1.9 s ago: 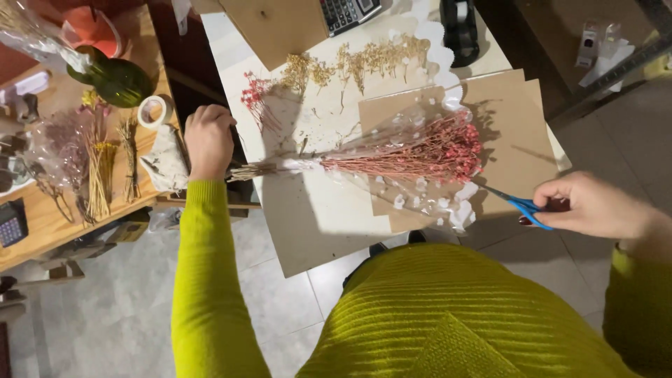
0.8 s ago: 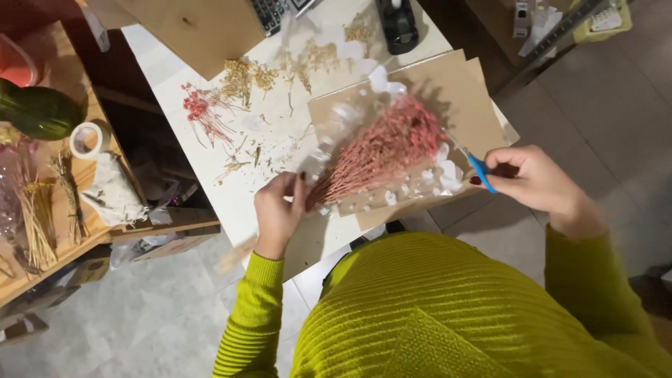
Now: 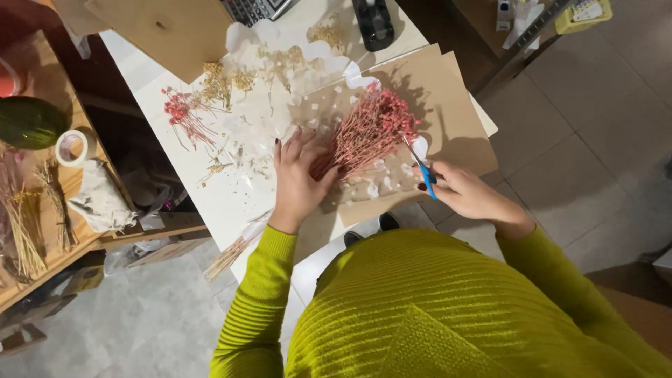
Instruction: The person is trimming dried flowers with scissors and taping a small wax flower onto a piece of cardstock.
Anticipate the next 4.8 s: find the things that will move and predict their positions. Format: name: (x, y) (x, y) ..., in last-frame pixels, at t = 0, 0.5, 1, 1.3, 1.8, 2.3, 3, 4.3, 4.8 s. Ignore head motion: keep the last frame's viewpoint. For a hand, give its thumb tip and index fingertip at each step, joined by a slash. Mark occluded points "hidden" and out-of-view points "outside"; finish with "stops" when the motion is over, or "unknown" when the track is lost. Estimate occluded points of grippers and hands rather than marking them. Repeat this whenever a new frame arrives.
blue-handled scissors: (421, 168) (415, 192) (358, 201) stops
left hand: (336, 172)/(323, 150) (342, 171)/(333, 164) (329, 159)/(327, 160) (320, 156)/(320, 154) (339, 168)/(342, 163) (334, 163)/(335, 152) (334, 157)/(333, 147) (334, 159)/(334, 149) (324, 166)/(335, 164)
right hand: (432, 188)/(422, 176) (408, 196)/(407, 169) (373, 215)/(376, 190) (372, 217)/(377, 196) (372, 219)/(377, 198) stops

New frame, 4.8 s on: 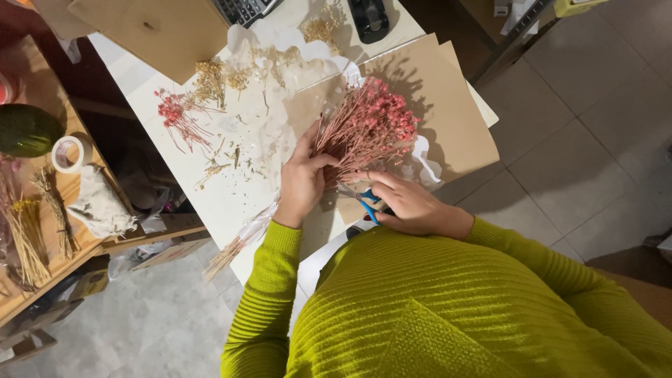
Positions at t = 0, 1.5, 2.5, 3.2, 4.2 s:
blue-handled scissors: (360, 197) (369, 155) (377, 175) (354, 187) (448, 170)
left hand: (322, 165)/(334, 162) (312, 151)/(318, 143) (304, 173)/(316, 163) (317, 182)/(331, 170) (310, 230)/(295, 218)
right hand: (378, 216)/(375, 200) (373, 180)/(352, 157) (392, 197)/(407, 178) (372, 200)/(388, 194) (455, 198)/(452, 195)

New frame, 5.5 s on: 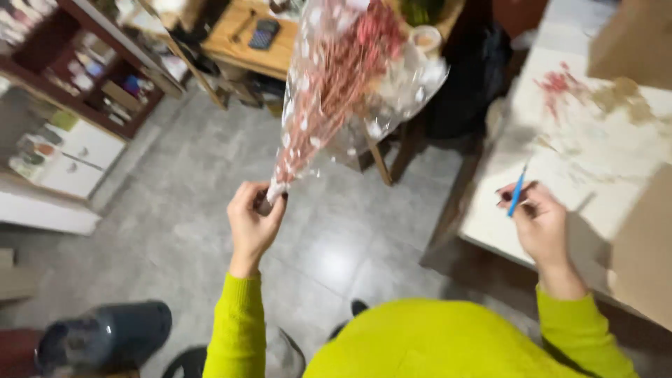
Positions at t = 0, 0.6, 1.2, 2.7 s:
pink dried flower bouquet in cellophane: (331, 89) (291, 18) (331, 3) hidden
blue-handled scissors: (518, 190) (403, 105) (388, 94) (542, 185)
left hand: (281, 193)/(271, 189) (269, 96)/(263, 95) (317, 55)/(308, 41) (540, 196)/(545, 208)
right hand: (509, 204)/(503, 203) (400, 120)/(397, 120) (377, 107)/(377, 108) (577, 256)/(590, 253)

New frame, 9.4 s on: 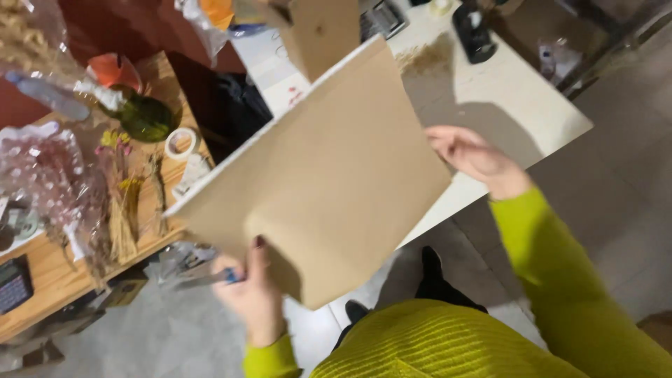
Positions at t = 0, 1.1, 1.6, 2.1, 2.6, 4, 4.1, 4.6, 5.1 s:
blue-handled scissors: (215, 278) (438, 151) (397, 40) (406, 36) stops
brown cardstock sheet: (320, 178) (458, 162) (458, 162) (444, 157) (477, 98) (453, 152) (452, 162) (448, 166) (448, 169)
left hand: (259, 244)/(245, 276) (452, 148)/(433, 127) (445, 248)/(437, 215) (407, 205)/(410, 198) (408, 126)/(407, 117) (487, 216)/(489, 209) (495, 225)/(496, 218) (396, 202)/(381, 195) (397, 204)/(386, 197)
right hand: (443, 150)/(426, 130) (447, 151)/(439, 146) (398, 43)/(407, 38) (570, 171)/(573, 173) (562, 214)/(545, 208) (545, 94)/(514, 102) (532, 117)/(516, 119) (518, 134)/(524, 127) (493, 158)/(488, 147)

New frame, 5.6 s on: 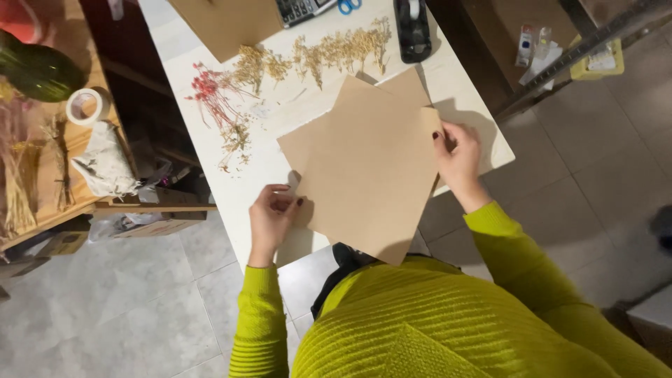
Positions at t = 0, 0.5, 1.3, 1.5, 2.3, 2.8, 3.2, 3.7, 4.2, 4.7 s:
left hand: (296, 202)/(287, 190) (244, 265)/(238, 263) outside outside outside outside outside outside outside outside
right hand: (435, 137)/(438, 125) (428, 122)/(450, 100) (79, 273)/(72, 260) outside outside outside outside outside outside outside

